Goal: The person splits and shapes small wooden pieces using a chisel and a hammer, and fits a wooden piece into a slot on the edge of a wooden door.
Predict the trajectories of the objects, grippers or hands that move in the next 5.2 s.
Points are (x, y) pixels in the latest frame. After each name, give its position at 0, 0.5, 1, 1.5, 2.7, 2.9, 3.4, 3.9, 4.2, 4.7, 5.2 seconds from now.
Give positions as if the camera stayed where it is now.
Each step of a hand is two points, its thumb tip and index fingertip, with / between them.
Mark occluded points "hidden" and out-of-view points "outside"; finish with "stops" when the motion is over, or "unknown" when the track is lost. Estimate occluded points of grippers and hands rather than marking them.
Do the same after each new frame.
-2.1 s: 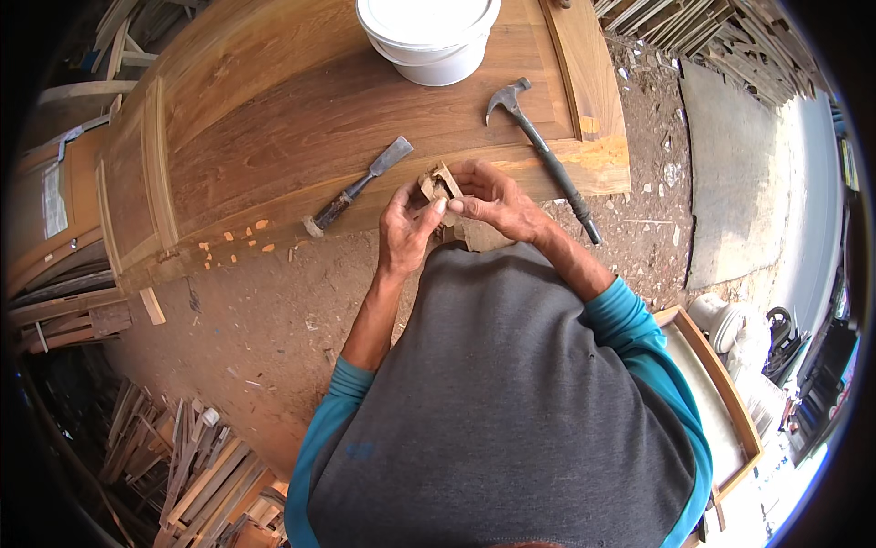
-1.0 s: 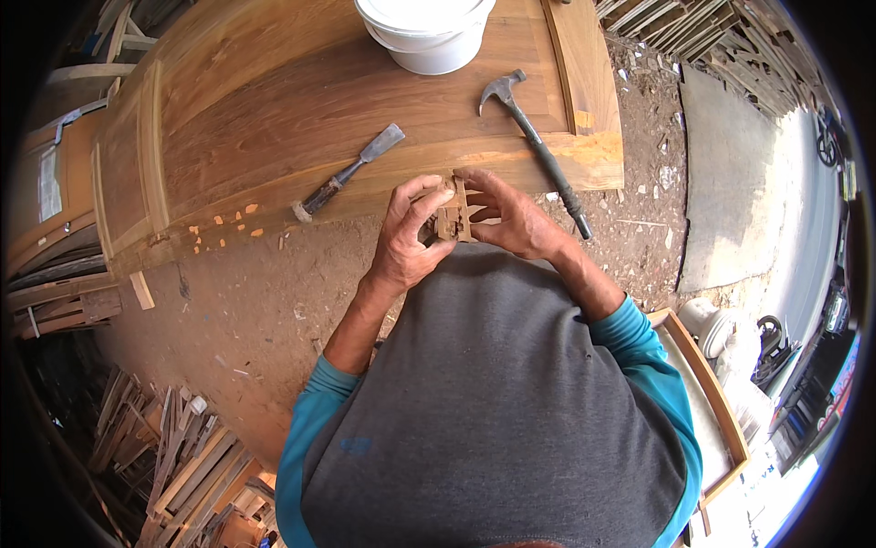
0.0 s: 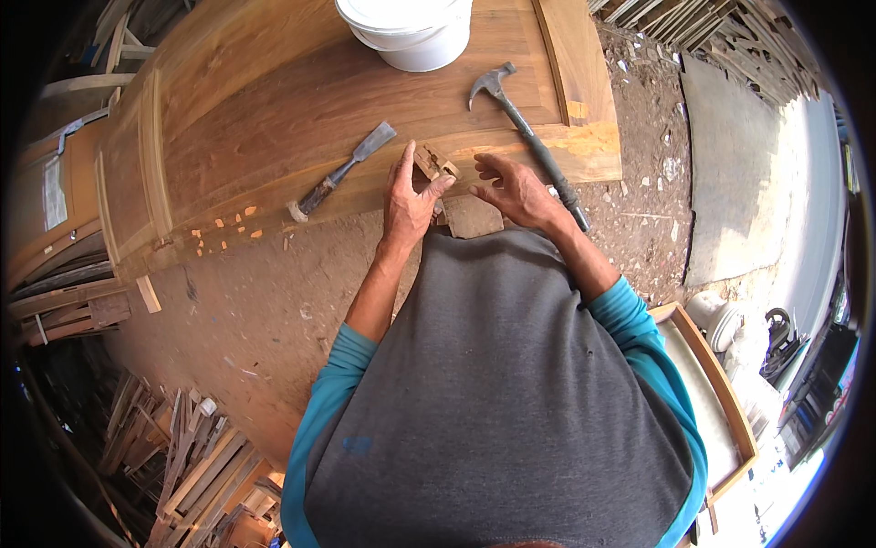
claw hammer: (526, 130) (526, 130) (526, 130) (528, 129) (554, 147) (558, 144) (556, 144) (548, 120) (486, 142) (512, 129) (527, 140)
chisel: (342, 171) (342, 171) (342, 171) (342, 171) (347, 135) (367, 128) (376, 128) (393, 116) (419, 96) (401, 118) (418, 110)
left hand: (453, 181)/(414, 142) (426, 157)/(405, 138) (429, 185)/(396, 152) (313, 210)/(277, 194) (347, 99)/(319, 84) (387, 94)/(358, 75) (402, 96)/(373, 77) (442, 106)/(422, 95) (456, 112)/(442, 99) (445, 119)/(434, 114) (460, 115)/(440, 103)
right hand: (473, 189)/(481, 159) (472, 194)/(478, 170) (480, 189)/(484, 166) (533, 153)/(549, 125) (557, 171)/(559, 162) (561, 170)/(564, 159) (561, 172)/(564, 158) (553, 162)/(557, 134) (536, 184)/(527, 108) (532, 174)/(533, 124) (488, 139)/(500, 93)

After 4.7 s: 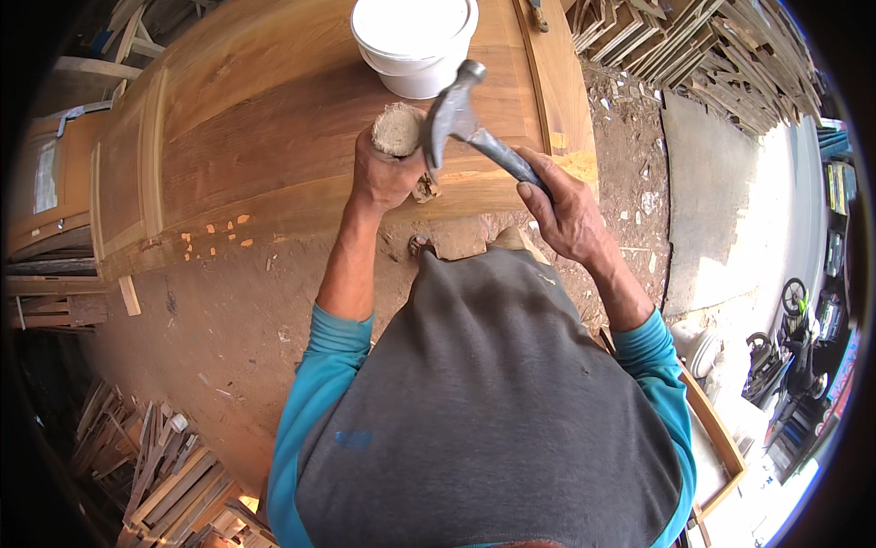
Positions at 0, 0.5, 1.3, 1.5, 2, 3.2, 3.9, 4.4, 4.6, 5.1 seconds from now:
claw hammer: (500, 153) (512, 164) (514, 171) (514, 171) (514, 171) (514, 171) (514, 171) (505, 178) (487, 234) (481, 291)
chisel: (401, 137) (417, 131) (460, 138) (468, 156) (567, 151) (527, 161) (515, 123) stops
rough notched wooden block: (426, 188) (426, 188) (437, 186) (436, 207) (424, 191) (382, 193) (362, 217) (425, 258) (428, 256) (432, 255)
small flat wooden piece: hidden hidden hidden hidden (444, 180) (441, 131) stops
left hand: (441, 138)/(432, 134) (456, 136)/(439, 124) (452, 203)/(432, 163) (451, 222)/(437, 182) (444, 209)/(426, 171) (397, 209)/(375, 153) (363, 220)/(352, 205) (425, 259)/(417, 243) (432, 258)/(422, 244) (434, 254)/(425, 244)
right hand: (516, 192)/(519, 148) (478, 160)/(491, 120) (414, 127)/(436, 117) (432, 158)/(439, 143) (566, 126)/(561, 91) (485, 175)/(507, 134) (550, 135)/(540, 142) (524, 185)/(533, 182) (505, 239)/(519, 245) (496, 295)/(507, 291)

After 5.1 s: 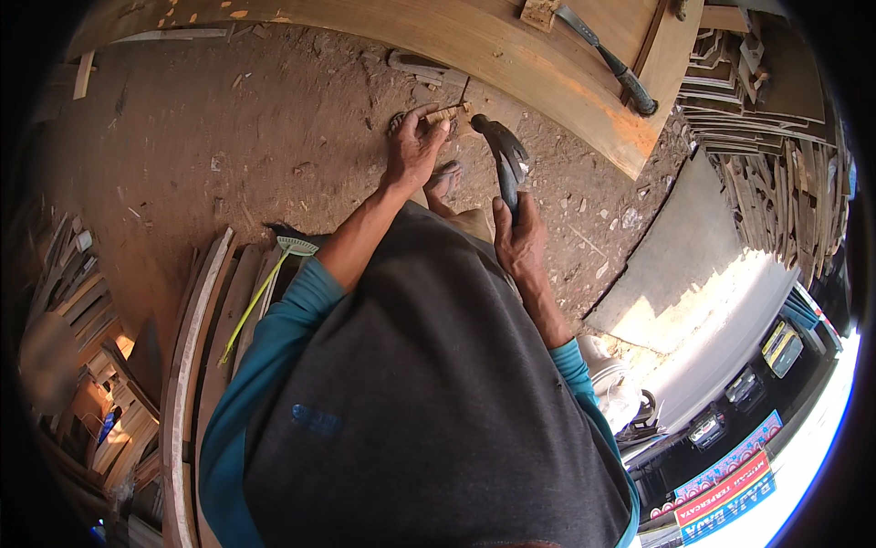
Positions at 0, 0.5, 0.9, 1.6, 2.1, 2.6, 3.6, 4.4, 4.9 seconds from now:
claw hammer: (508, 181) (504, 204) (512, 232) (508, 163) (489, 131) (509, 130) (510, 138) (660, 260) (638, 358)
rough notched wooden block: (446, 121) (450, 120) (450, 119) (436, 74) (441, 69) (440, 75) (440, 76) (488, 119) (530, 156)
left hand: (446, 123)/(438, 108) (439, 121)/(433, 113) (438, 120)/(435, 114) (429, 76)/(423, 71) (436, 73)/(428, 70) (436, 77)/(427, 77) (422, 67)/(422, 71) (486, 114)/(467, 99) (543, 159)/(523, 135)
right hand: (496, 200)/(505, 205) (498, 202)/(514, 193) (507, 221)/(517, 206) (515, 165)/(528, 173) (503, 143)/(517, 141) (509, 150)/(523, 149) (541, 141)/(548, 97) (689, 210)/(679, 203) (629, 259)/(627, 260)

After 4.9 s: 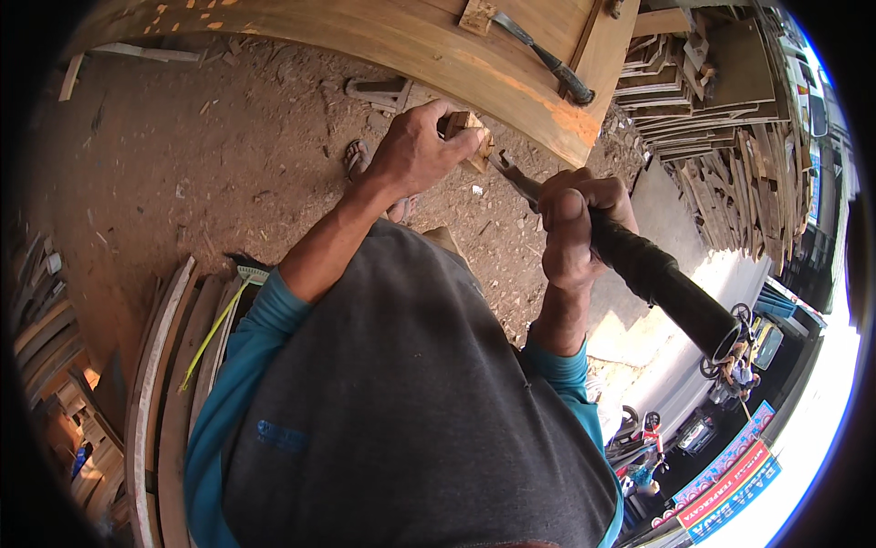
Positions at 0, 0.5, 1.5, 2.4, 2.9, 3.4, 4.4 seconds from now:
claw hammer: (582, 223) (570, 221) (584, 228) (597, 217) (595, 205) (580, 190) (545, 155)
rough notched wooden block: (468, 140) (463, 138) (453, 147) (445, 149) (446, 161) (440, 179) (382, 76)
left hand: (479, 137)/(461, 123) (476, 134)/(457, 118) (456, 151)/(448, 142) (460, 150)/(444, 133) (460, 160)/(445, 145) (451, 169)/(443, 163) (366, 72)/(372, 70)
right hand: (567, 193)/(569, 203) (561, 207)/(563, 210) (590, 217)/(583, 219) (625, 196)/(598, 209) (638, 178)/(611, 196) (628, 153)/(605, 172) (580, 156)/(553, 140)

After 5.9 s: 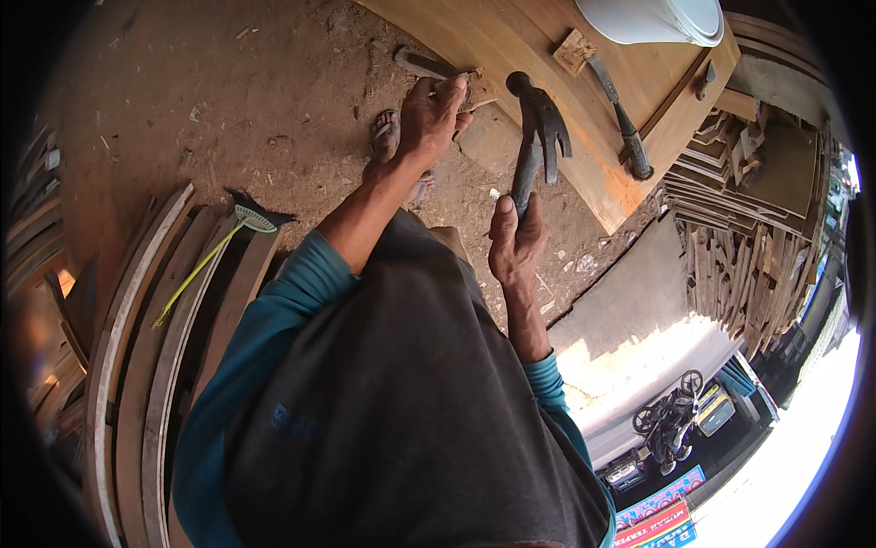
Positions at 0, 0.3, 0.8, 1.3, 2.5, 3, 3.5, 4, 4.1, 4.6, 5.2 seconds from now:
claw hammer: (526, 171) (521, 163) (553, 195) (552, 194) (538, 184) (542, 193) (516, 104) (507, 62) stops
rough notched wooden block: (469, 93) (472, 98) (468, 97) (471, 98) (460, 96) (415, 90) (343, 89) (292, 67) (293, 62) (318, 43) (364, 72)
small flat wooden piece: (574, 52) (574, 52) (574, 52) (574, 52) (574, 52) (574, 52) (574, 52) (574, 52) (571, 55) (596, 73) (553, 102)
left hand: (463, 82)/(455, 94) (461, 88)/(453, 99) (461, 88)/(453, 102) (461, 89)/(447, 103) (446, 86)/(449, 98) (402, 88)/(438, 99) (328, 90)/(350, 91) (271, 76)/(284, 78) (272, 67)/(285, 70) (287, 55)/(292, 53) (312, 76)/(334, 76)
right hand: (499, 196)/(499, 213) (501, 193)/(502, 211) (508, 210)/(505, 214) (514, 215)/(509, 216) (531, 200)/(516, 224) (533, 202)/(516, 224) (516, 127)/(529, 127) (545, 65)/(575, 62) (544, 59)/(581, 57) (596, 84)/(595, 81) (564, 113)/(578, 101)

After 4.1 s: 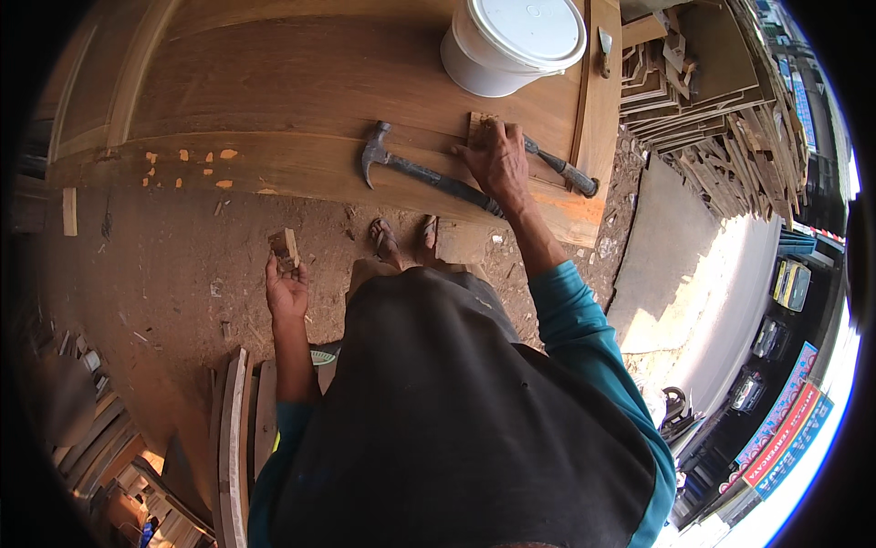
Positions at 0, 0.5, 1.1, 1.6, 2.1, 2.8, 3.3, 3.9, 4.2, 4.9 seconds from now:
claw hammer: (431, 177) (431, 177) (431, 177) (431, 177) (435, 174) (485, 199) (517, 271) (524, 276) (509, 277) (544, 313)
rough notched wooden block: (285, 251) (295, 236) (340, 258) (367, 302) (363, 303) (382, 247) (445, 241) (457, 233) (452, 233) (458, 241)
small flat wooden piece: (482, 132) (509, 131) (488, 184) (495, 122) stops
left hand: (269, 254)/(279, 249) (277, 247)/(279, 240) (310, 268)/(323, 256) (337, 306)/(345, 288) (377, 309)/(347, 285) (388, 259)/(362, 229) (451, 248)/(439, 222) (466, 253)/(454, 215) (451, 258)/(437, 223) (367, 334)/(350, 311)
right hand: (464, 148)/(490, 124) (514, 143)/(513, 136) (499, 193)/(506, 170) (509, 209)/(524, 181) (467, 199)/(470, 167) (470, 226)/(473, 214) (496, 282)/(499, 288) (509, 287)/(515, 284) (496, 290)/(505, 289) (517, 313)/(500, 296)

